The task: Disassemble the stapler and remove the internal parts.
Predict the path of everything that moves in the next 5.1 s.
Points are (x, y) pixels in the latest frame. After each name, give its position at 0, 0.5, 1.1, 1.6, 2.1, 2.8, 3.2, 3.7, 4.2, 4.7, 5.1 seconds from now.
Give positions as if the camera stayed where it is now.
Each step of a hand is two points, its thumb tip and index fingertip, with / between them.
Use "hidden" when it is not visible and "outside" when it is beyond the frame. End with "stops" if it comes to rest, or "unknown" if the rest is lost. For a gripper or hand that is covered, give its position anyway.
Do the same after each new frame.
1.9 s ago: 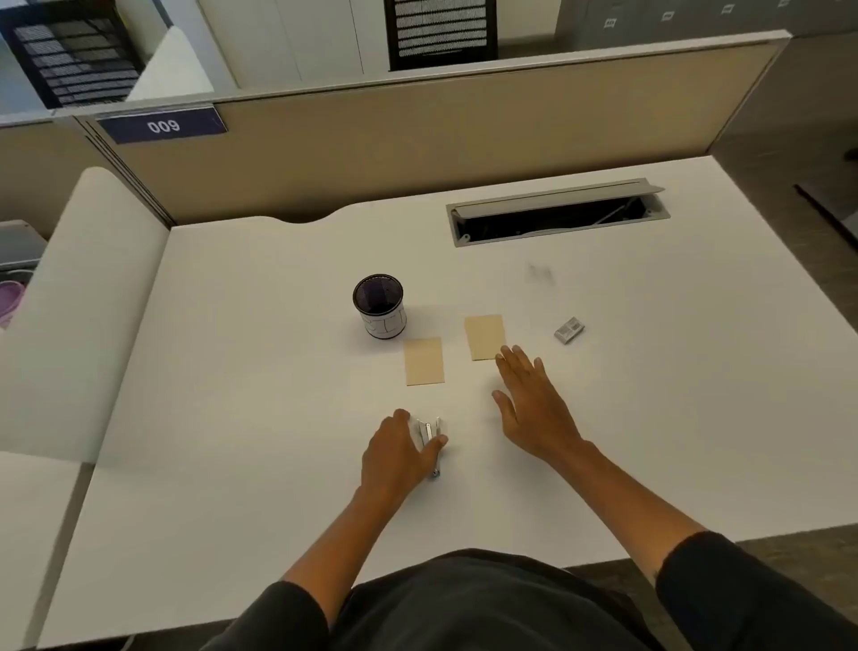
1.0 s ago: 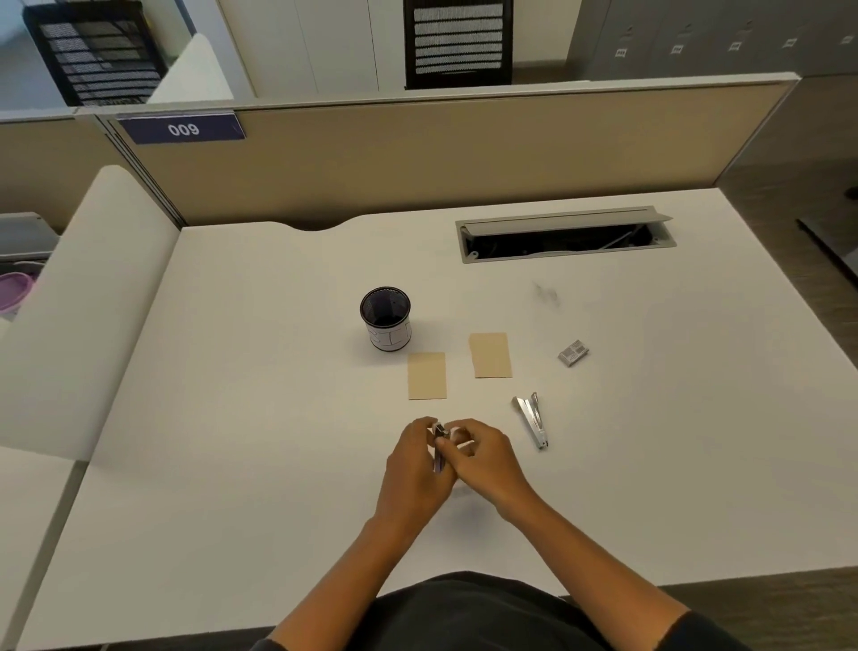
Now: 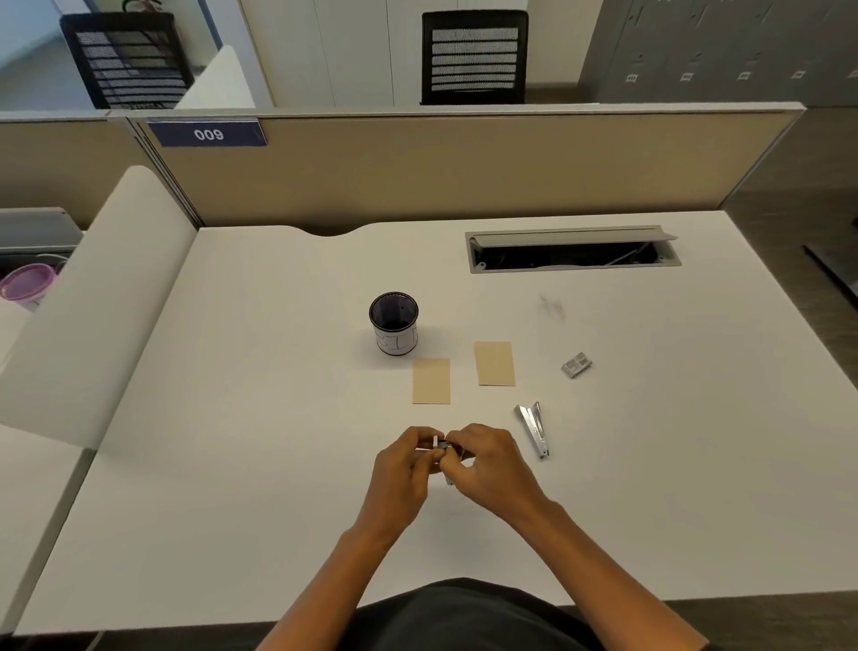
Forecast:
silver metal stapler: (446, 452) (441, 455) (443, 454) (453, 479) (456, 471) (450, 473) (446, 474) (441, 464) (445, 455) (441, 445) (445, 445)
left hand: (435, 451)/(439, 437) (406, 439)/(407, 428) (401, 471)/(410, 458) (452, 439)/(470, 446) (452, 439)/(465, 436) (438, 444)/(451, 444) (435, 442)/(449, 441) (426, 435)/(441, 430) (431, 427)/(447, 420) (423, 419)/(437, 408) (428, 419)/(442, 408)
right hand: (443, 448)/(441, 449) (476, 432)/(467, 432) (489, 417)/(491, 404) (453, 416)/(453, 405) (454, 421)/(453, 419) (447, 437)/(448, 438) (435, 445)/(445, 445) (437, 440)/(437, 441) (442, 437)/(444, 435) (437, 429)/(439, 425) (445, 426)/(433, 399)

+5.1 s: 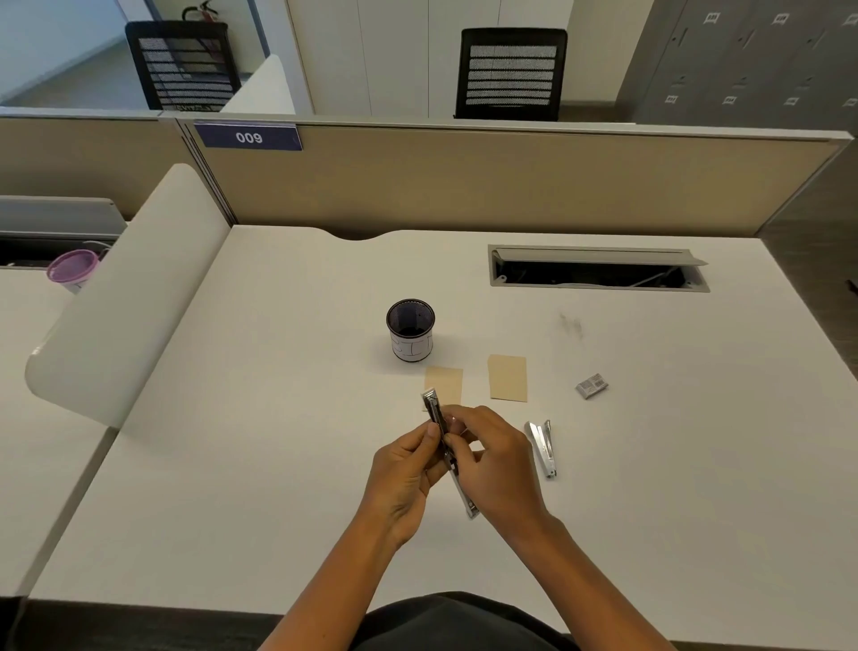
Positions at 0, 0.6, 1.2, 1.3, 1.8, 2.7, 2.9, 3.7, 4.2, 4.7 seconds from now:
silver metal stapler: (450, 455) (449, 461) (443, 463) (444, 465) (446, 485) (440, 471) (439, 471) (437, 468) (436, 454) (442, 461)
left hand: (435, 427)/(450, 417) (435, 436)/(447, 423) (431, 438)/(443, 427) (430, 439)/(443, 430) (433, 455)/(447, 451) (428, 443)/(439, 428) (428, 443)/(438, 427) (426, 440)/(436, 427) (424, 434)/(435, 422) (429, 436)/(440, 427)
right hand: (451, 436)/(442, 408) (453, 437)/(433, 403) (452, 443)/(438, 444) (454, 449)/(438, 453) (458, 471)/(442, 472) (428, 440)/(422, 413) (427, 438)/(421, 412) (430, 435)/(420, 418) (437, 445)/(439, 436) (446, 445)/(434, 437)

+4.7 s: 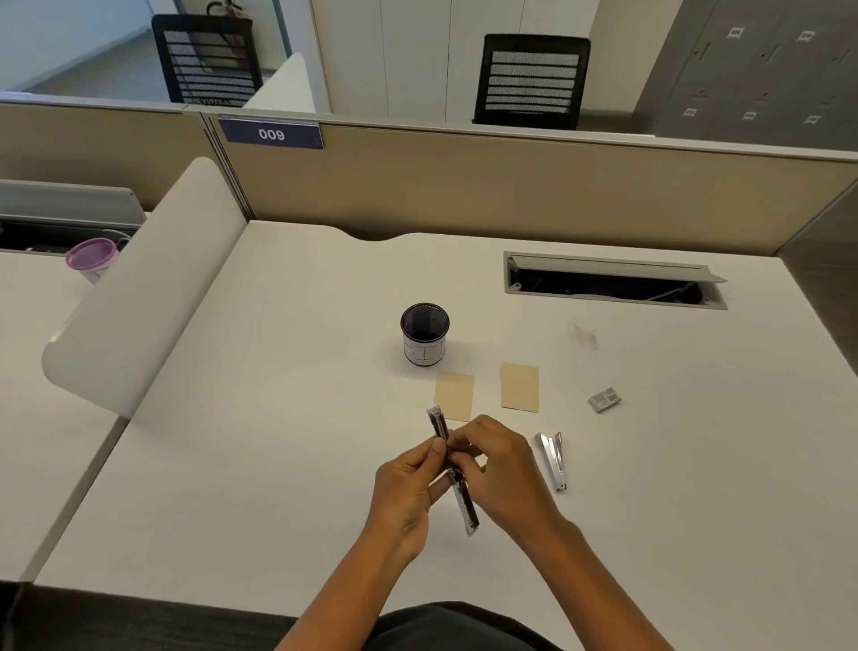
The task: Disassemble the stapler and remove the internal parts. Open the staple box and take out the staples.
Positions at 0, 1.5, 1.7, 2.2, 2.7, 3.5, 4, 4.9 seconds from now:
silver metal stapler: (454, 470) (460, 490) (464, 484) (479, 478) (479, 462) (492, 478) (492, 482) (518, 495)
left hand: (442, 444)/(453, 435) (451, 462)/(463, 464) (453, 458)/(461, 458) (465, 462)/(472, 454) (462, 456)/(467, 447) (462, 468)/(458, 455) (445, 470)/(445, 454) (427, 458)/(423, 444)
right hand: (459, 453)/(447, 445) (477, 456)/(475, 458) (481, 398)/(476, 394) (444, 313)/(432, 305) (492, 405)/(492, 395) (508, 506)/(508, 492) (508, 507)/(508, 495) (600, 410)/(610, 391)

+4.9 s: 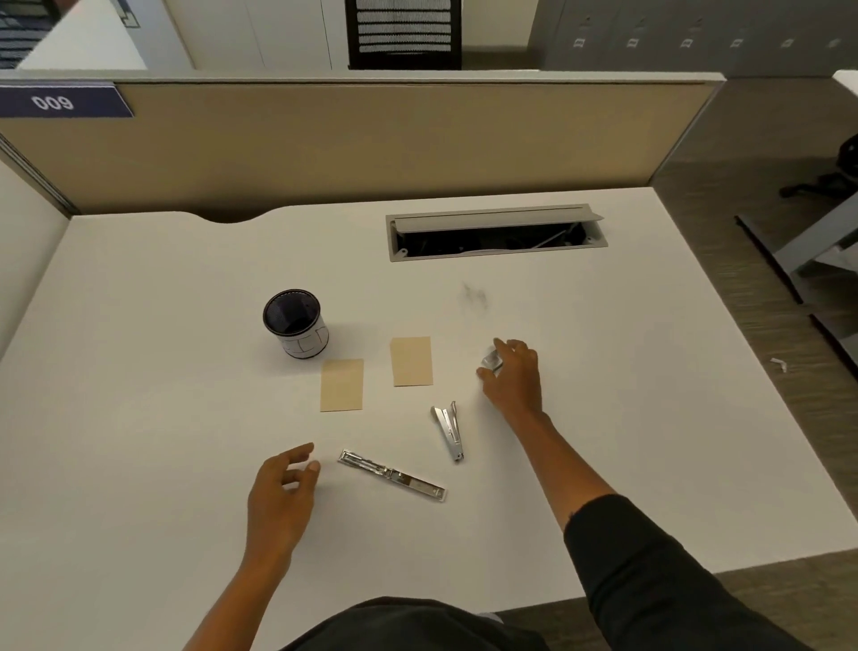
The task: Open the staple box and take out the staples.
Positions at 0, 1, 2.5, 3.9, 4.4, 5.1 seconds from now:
small staple box: (493, 358) (365, 431) (344, 441) (359, 454) (358, 455) (354, 462)
left hand: (310, 462)/(306, 446) (348, 420)/(367, 399) (327, 434)/(348, 406) (342, 440)/(370, 422) (343, 441)/(371, 421) (339, 445)/(363, 422)
right hand: (489, 372)/(497, 350) (365, 452)/(378, 372) (354, 410)/(343, 405) (361, 428)/(355, 424) (355, 437)/(356, 426) (341, 431)/(343, 431)

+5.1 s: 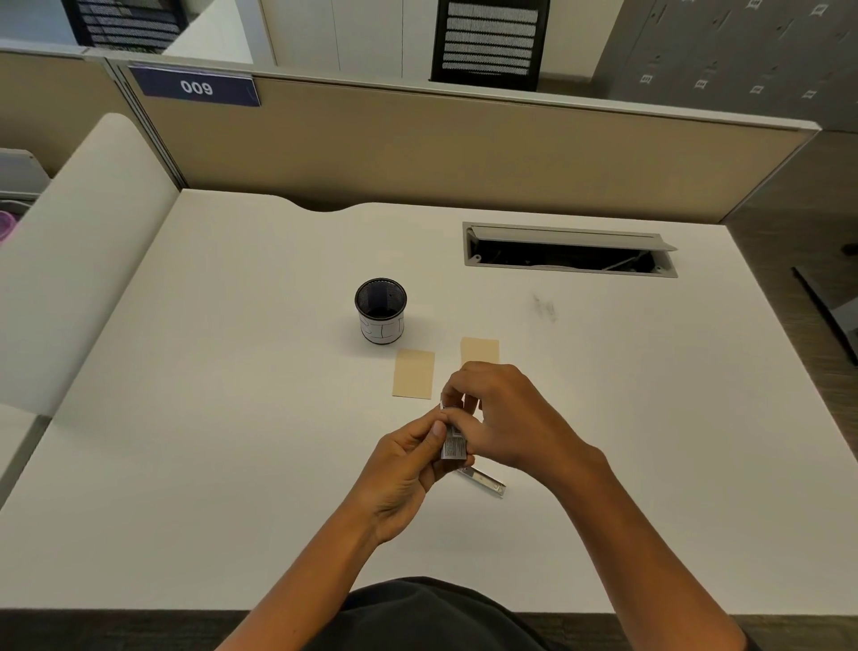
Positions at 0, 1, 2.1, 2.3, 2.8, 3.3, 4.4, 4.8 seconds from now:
small staple box: (453, 439) (449, 427) (445, 420) (445, 419) (445, 422) (447, 427) (453, 430) (465, 430)
right hand: (446, 409)/(447, 409) (456, 407)/(446, 395) (446, 394)/(433, 384) (457, 398)/(439, 381) (464, 382)/(444, 385) (493, 358)/(488, 368) (457, 402)/(456, 402) (460, 462)/(464, 410)

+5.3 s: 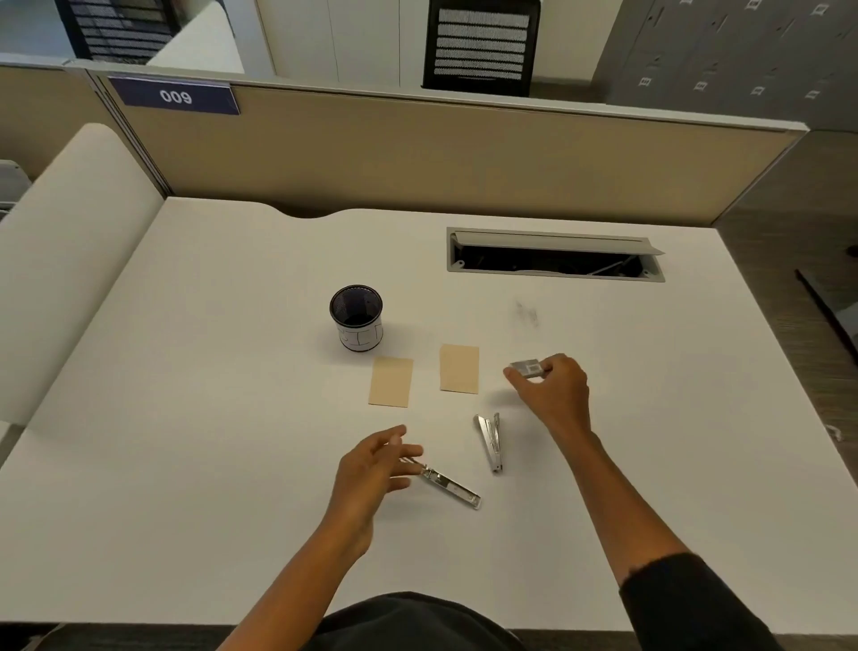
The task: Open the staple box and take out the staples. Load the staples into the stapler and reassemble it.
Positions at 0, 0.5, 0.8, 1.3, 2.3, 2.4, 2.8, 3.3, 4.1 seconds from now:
silver metal stapler: (436, 478) (436, 478) (436, 478) (436, 478) (422, 468) (419, 463) (418, 460) (417, 442) (391, 430)
small staple box: (528, 368) (534, 314) (533, 310) (528, 316) stops
left hand: (397, 434)/(404, 426) (356, 460)/(366, 448) (357, 456)/(363, 443) (390, 482)/(387, 440) (390, 468)/(392, 456) (386, 463)/(391, 454) (387, 462)/(393, 448) (387, 437)/(393, 419) (383, 422)/(387, 404)
right hand: (508, 374)/(538, 375) (519, 314)/(551, 318) (513, 314)/(555, 314) (504, 390)/(508, 375) (464, 440)/(458, 430) (460, 439)/(455, 430) (441, 440)/(442, 423) (429, 421)/(419, 408) (414, 416)/(404, 412)

